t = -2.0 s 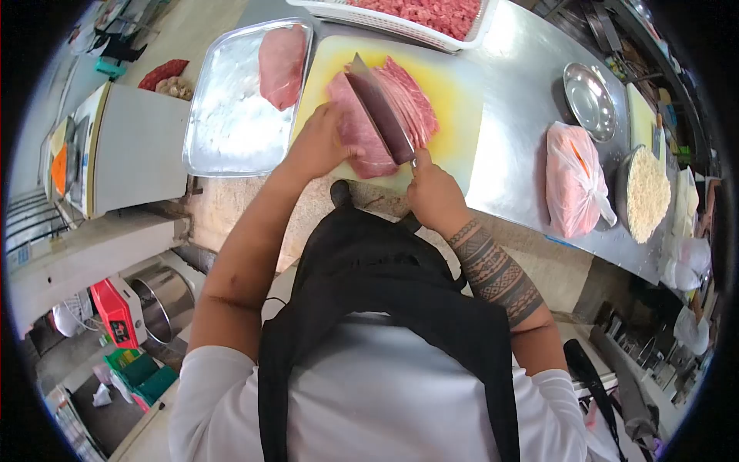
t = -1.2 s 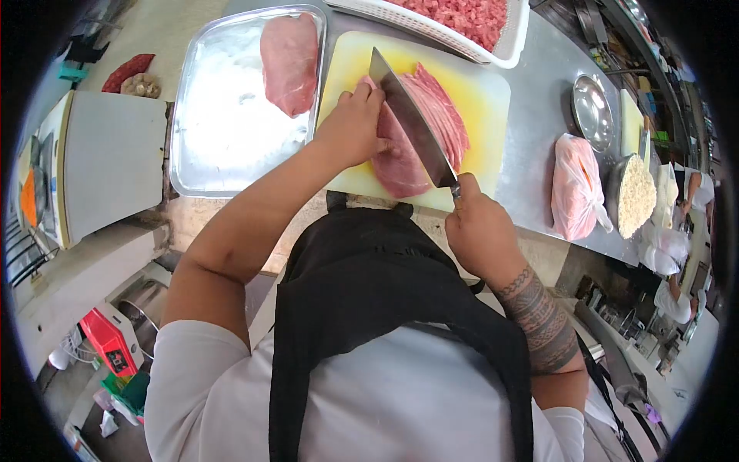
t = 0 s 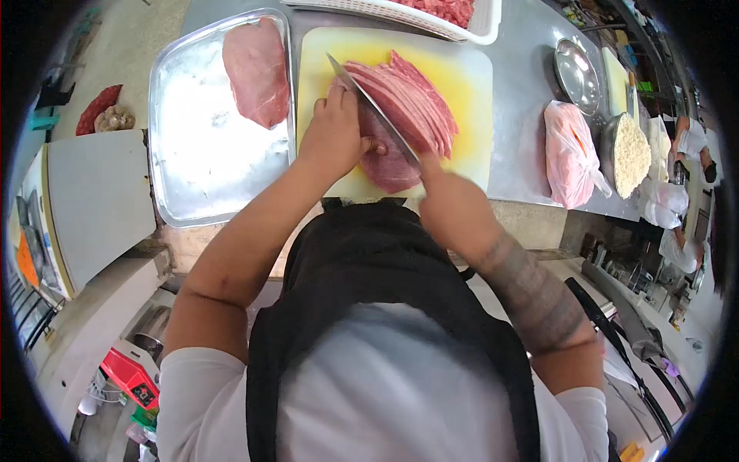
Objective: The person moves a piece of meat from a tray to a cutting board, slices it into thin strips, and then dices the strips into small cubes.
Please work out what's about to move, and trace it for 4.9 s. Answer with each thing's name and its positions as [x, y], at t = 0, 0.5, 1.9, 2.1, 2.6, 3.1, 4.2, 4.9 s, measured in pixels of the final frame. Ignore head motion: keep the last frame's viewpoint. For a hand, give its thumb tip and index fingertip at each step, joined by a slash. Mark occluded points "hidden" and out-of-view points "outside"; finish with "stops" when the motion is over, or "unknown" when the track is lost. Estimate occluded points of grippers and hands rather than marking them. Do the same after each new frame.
steel cleaver: [374, 110] [407, 152] [338, 72] [372, 111] [397, 145] [391, 117] [354, 96] [366, 118]
pork piece cut into strips: [381, 148] [386, 155] [366, 141] [377, 149] [380, 153] [377, 153] [374, 151] [375, 157]
left hand: [374, 147]/[351, 97] [380, 149]/[353, 95] [354, 136]/[351, 93] [361, 143]/[351, 95] [371, 150]/[353, 100] [372, 148]/[352, 104] [366, 148]/[348, 100] [364, 144]/[346, 98]
right hand: [429, 190]/[428, 173] [454, 229]/[454, 216] [373, 141]/[388, 129] [423, 192]/[428, 173] [449, 227]/[449, 208] [441, 187]/[444, 169] [409, 178]/[412, 163] [419, 195]/[419, 181]

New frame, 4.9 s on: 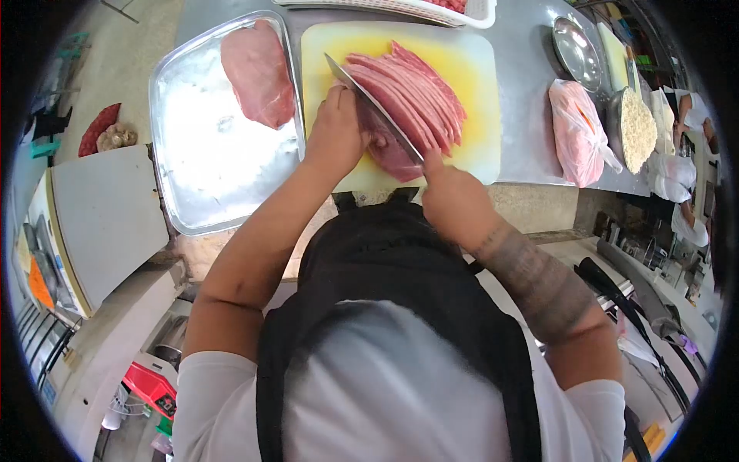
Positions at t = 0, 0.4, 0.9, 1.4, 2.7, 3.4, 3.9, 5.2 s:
steel cleaver: [374, 110] [411, 150] [407, 109] [508, 137] [449, 116] [404, 113] [360, 79] [415, 121]
pork piece cut into strips: [387, 148] [391, 147] [380, 140] [384, 150] [390, 128] [397, 136] [390, 132] [389, 151]
stack of pork slices: [416, 97] [416, 97] [416, 97] [420, 101] [424, 83] stops
left hand: [374, 136]/[351, 91] [381, 139]/[357, 96] [377, 144]/[354, 104] [390, 128]/[416, 71] [390, 144]/[361, 110] [392, 135]/[366, 90] [374, 127]/[363, 95] [376, 167]/[372, 150]
right hand: [434, 183]/[433, 169] [464, 226]/[464, 212] [460, 180]/[465, 167] [504, 201]/[510, 205] [490, 181]/[497, 173] [461, 178]/[464, 168] [419, 141]/[419, 129] [463, 173]/[463, 161]

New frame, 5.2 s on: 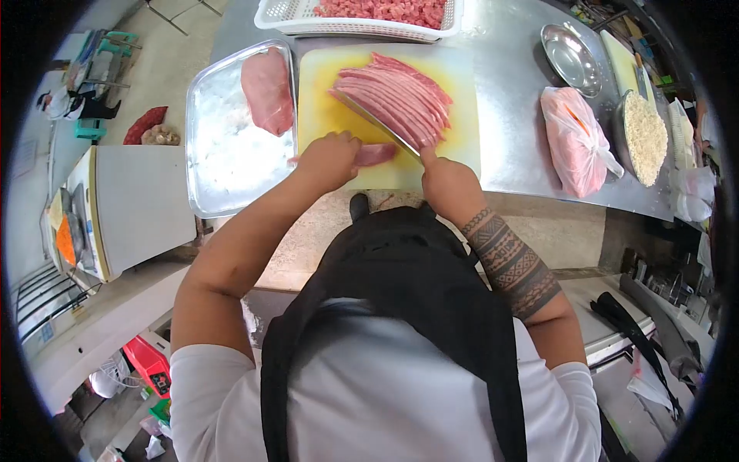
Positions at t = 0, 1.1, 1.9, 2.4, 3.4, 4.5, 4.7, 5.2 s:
steel cleaver: [381, 125] [381, 130] [321, 90] [356, 113] [374, 135] [351, 121] [362, 126] [362, 124]
pork piece cut into strips: [364, 155] [361, 137] [348, 127] [356, 134] [364, 141] stops
left hand: [351, 168]/[349, 153] [343, 120]/[332, 103] [345, 128]/[335, 107] [346, 127]/[331, 107] [347, 129]/[330, 106] [345, 128]/[330, 113] stops
right hand: [430, 172]/[430, 162] [427, 181]/[429, 166] [359, 134]/[365, 125] [406, 158]/[408, 146] [424, 183]/[428, 175] [401, 160]/[403, 149] [408, 173]/[409, 164] [417, 171]/[419, 158]

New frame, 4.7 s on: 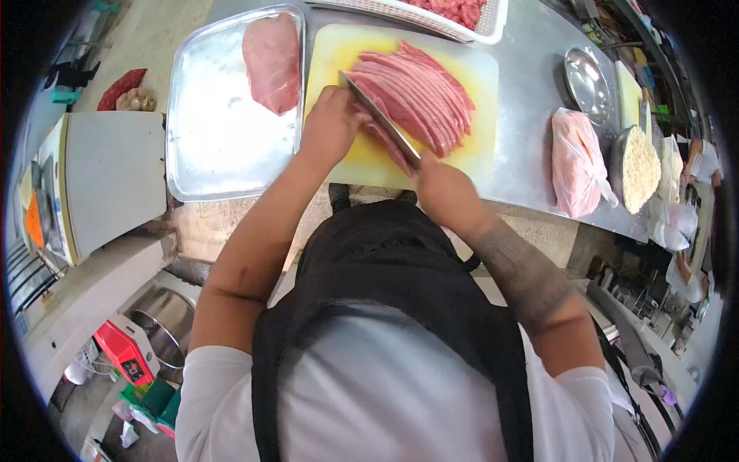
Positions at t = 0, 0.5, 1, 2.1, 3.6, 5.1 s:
steel cleaver: [382, 120] [390, 121] [354, 89] [368, 107] [502, 153] [493, 134]
pork piece cut into strips: [382, 139] [392, 148] [346, 113] [368, 113] [417, 178] [468, 152]
left hand: [366, 117]/[351, 96] [362, 118]/[347, 101] [366, 117]/[350, 104] [364, 122]/[349, 104] [351, 152]/[363, 132] [370, 140]/[403, 81]
right hand: [426, 178]/[428, 169] [444, 182]/[445, 168] [403, 138]/[403, 127] [411, 167]/[414, 158] [484, 205]/[491, 205] [483, 190]/[493, 187]

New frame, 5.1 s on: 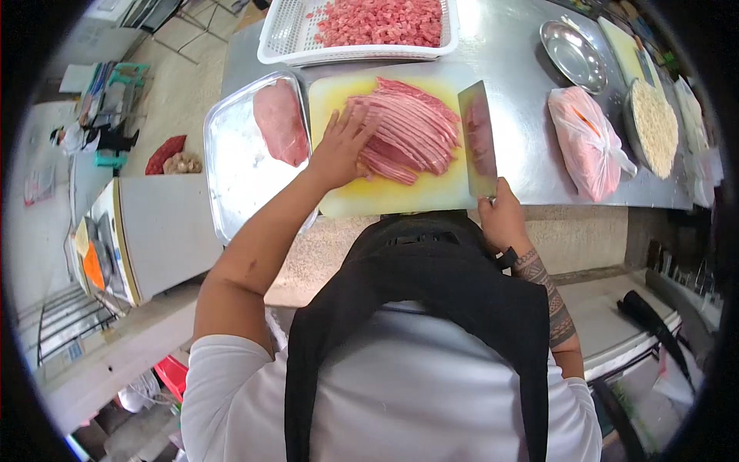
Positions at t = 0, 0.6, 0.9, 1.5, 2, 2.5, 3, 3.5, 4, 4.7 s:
steel cleaver: [478, 139] [489, 175] [487, 177] [483, 173] [491, 182] [489, 179] [487, 176] [490, 175] [488, 171] [487, 165]
pork piece cut into strips: [381, 164] [381, 152] [385, 156] [396, 159] [360, 172] [315, 118] [319, 110] stops
stack of pork slices: [410, 119] [414, 120] [418, 119] [409, 112] [409, 112] [409, 112] [420, 116] [420, 116] [423, 116] [425, 124]
left hand: [370, 173]/[378, 116] [371, 159]/[387, 110] [367, 163]/[392, 118] [379, 175]/[406, 132] [355, 201]/[347, 158] [318, 99]/[323, 107] [399, 132]/[406, 92] [406, 127]/[426, 98] [410, 133]/[435, 93] [427, 150]/[432, 102]
right hand: [481, 195]/[492, 190] [467, 228]/[477, 225] [464, 229]/[475, 226] [463, 226]/[477, 221] [466, 231]/[476, 227] [469, 230]/[477, 226] [467, 229]/[479, 227] [469, 230]/[480, 230] [468, 226]/[480, 221] [468, 221]/[480, 217]

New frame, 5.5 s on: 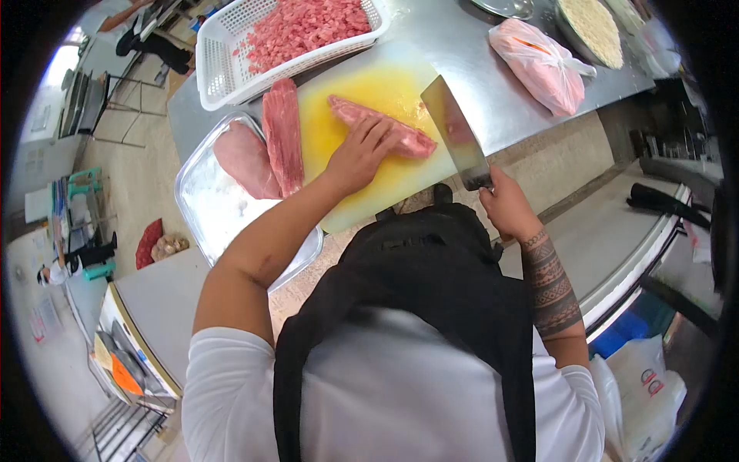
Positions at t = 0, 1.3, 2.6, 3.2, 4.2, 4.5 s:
steel cleaver: [455, 132] [395, 109] [380, 110] [368, 106] [382, 107] [400, 106]
left hand: [384, 152]/[399, 128] [426, 175]/[365, 133] [399, 152]/[340, 116] [388, 152]/[340, 119] [379, 146]/[343, 120] [391, 133]/[365, 109]
right hand: [482, 189]/[485, 181] [450, 141]/[450, 130] [437, 145]/[437, 132] [427, 140]/[427, 128] [448, 146]/[440, 128] [469, 147]/[464, 131]

